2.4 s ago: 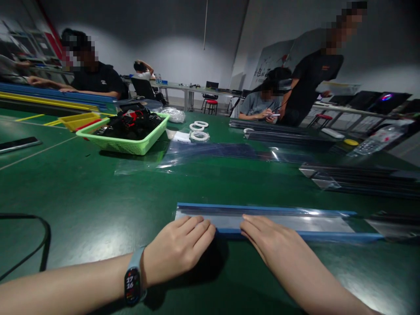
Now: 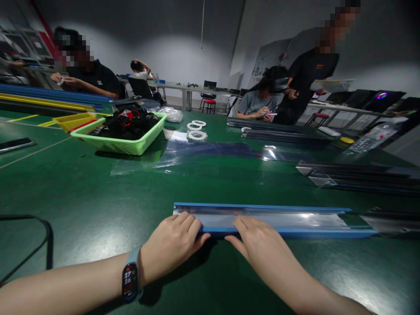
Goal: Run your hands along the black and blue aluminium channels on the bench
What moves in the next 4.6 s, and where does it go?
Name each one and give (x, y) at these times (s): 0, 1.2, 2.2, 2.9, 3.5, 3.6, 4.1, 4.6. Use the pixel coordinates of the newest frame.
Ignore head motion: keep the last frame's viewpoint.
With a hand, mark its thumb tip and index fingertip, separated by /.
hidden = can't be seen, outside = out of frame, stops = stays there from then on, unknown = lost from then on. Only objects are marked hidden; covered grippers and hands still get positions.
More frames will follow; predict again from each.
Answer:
blue aluminium channel with clear film: (261, 220) (253, 208) (261, 203) stops
left hand: (206, 236)/(196, 234) (208, 230)/(199, 223) (214, 221)/(208, 215) (206, 221)/(219, 215) (208, 223)/(221, 222) (208, 222)/(220, 220) (208, 220)/(216, 217) (209, 222)/(217, 217)
right hand: (232, 236)/(234, 224) (231, 223)/(231, 213) (239, 218)/(245, 213) (263, 206)/(254, 200) (275, 201)/(265, 190) (277, 201)/(270, 191) (273, 210)/(274, 198) (268, 218)/(269, 194)

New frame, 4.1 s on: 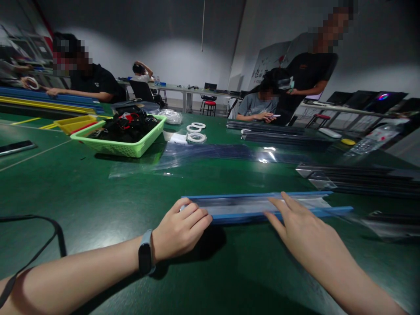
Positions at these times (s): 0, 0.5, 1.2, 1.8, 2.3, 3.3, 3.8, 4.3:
left hand: (204, 224)/(212, 221) (204, 226)/(213, 221) (207, 233)/(212, 212) (198, 227)/(196, 188) (195, 217)/(196, 189) (196, 234)/(205, 219) (199, 233)/(204, 215) (200, 232)/(203, 217)
right hand: (270, 214)/(272, 201) (265, 222)/(266, 198) (235, 239)/(228, 195) (247, 230)/(234, 184) (243, 221)/(234, 187) (241, 220)/(235, 193) (240, 219)/(234, 196) (229, 222)/(228, 197)

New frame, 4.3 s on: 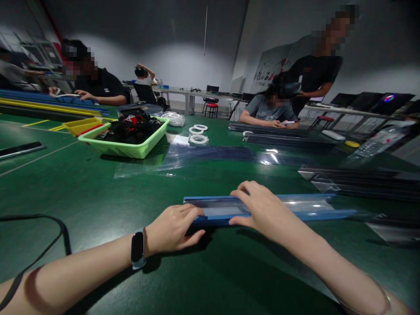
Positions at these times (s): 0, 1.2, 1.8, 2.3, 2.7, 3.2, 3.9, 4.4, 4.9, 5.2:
left hand: (202, 232)/(206, 217) (203, 225)/(199, 218) (203, 224)/(198, 216) (203, 224)/(197, 218) (203, 224)/(198, 218) (202, 224)/(197, 218) (203, 224)/(199, 217) (204, 223)/(199, 217) (202, 224)/(197, 218) (204, 225)/(196, 219)
right hand: (231, 223)/(230, 198) (218, 226)/(222, 216) (218, 226)/(224, 218) (218, 226)/(226, 220) (217, 227)/(221, 214) (218, 227)/(220, 213) (218, 226)/(220, 213) (218, 226)/(222, 217) (217, 226)/(225, 221) (217, 226)/(226, 221)

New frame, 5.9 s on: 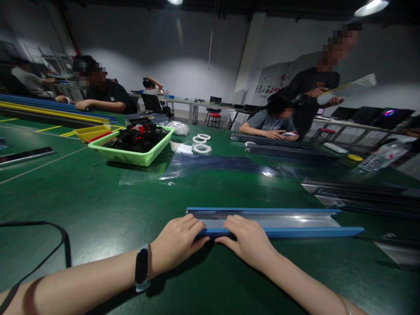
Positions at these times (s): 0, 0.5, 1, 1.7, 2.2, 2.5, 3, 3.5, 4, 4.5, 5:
left hand: (206, 239)/(202, 235) (207, 238)/(202, 235) (207, 238)/(204, 235) (207, 238)/(206, 228) (207, 237)/(204, 227) (207, 237)/(203, 229) (206, 238)/(202, 231) (206, 239)/(205, 235) (209, 241)/(207, 234) (212, 242)/(212, 232) (209, 240)/(201, 234)
right hand: (220, 241)/(225, 235) (220, 239)/(225, 234) (220, 240)/(225, 234) (218, 240)/(226, 234) (218, 240)/(217, 224) (218, 240)/(217, 223) (219, 240)/(218, 227) (220, 238)/(219, 227) (221, 239)/(219, 227) (219, 239)/(215, 227) (220, 241)/(231, 234)

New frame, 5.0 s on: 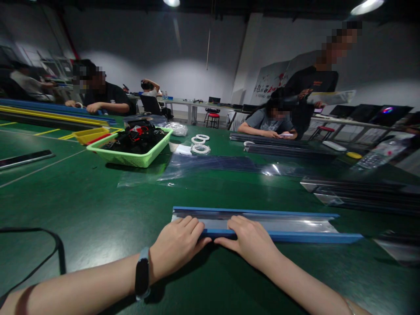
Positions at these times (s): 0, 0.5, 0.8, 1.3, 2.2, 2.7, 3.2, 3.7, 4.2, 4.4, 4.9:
right hand: (219, 240)/(229, 233) (219, 240)/(232, 233) (219, 240)/(233, 234) (219, 241)/(232, 235) (221, 236)/(227, 227) (226, 227)/(226, 213) (224, 220)/(227, 216) (223, 219)/(227, 214) (222, 236)/(219, 228) (215, 242)/(220, 234) (219, 238)/(223, 234)

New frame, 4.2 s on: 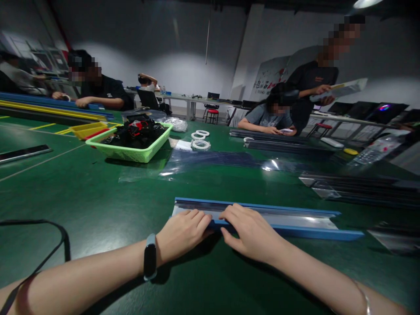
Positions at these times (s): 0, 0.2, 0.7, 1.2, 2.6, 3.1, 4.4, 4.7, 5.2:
blue aluminium channel with clear film: (256, 218) (257, 218) (256, 218) (255, 218) (247, 216) (245, 213) stops
left hand: (210, 231)/(207, 226) (209, 230)/(205, 225) (208, 227)/(205, 225) (207, 227)/(205, 226) (226, 231)/(219, 223) (225, 223)/(219, 221) stops
right hand: (226, 228)/(223, 220) (219, 234)/(224, 226) (222, 230)/(226, 227) (222, 230)/(225, 226) (229, 226)/(233, 221) (225, 225)/(236, 220) (228, 226)/(238, 222) stops

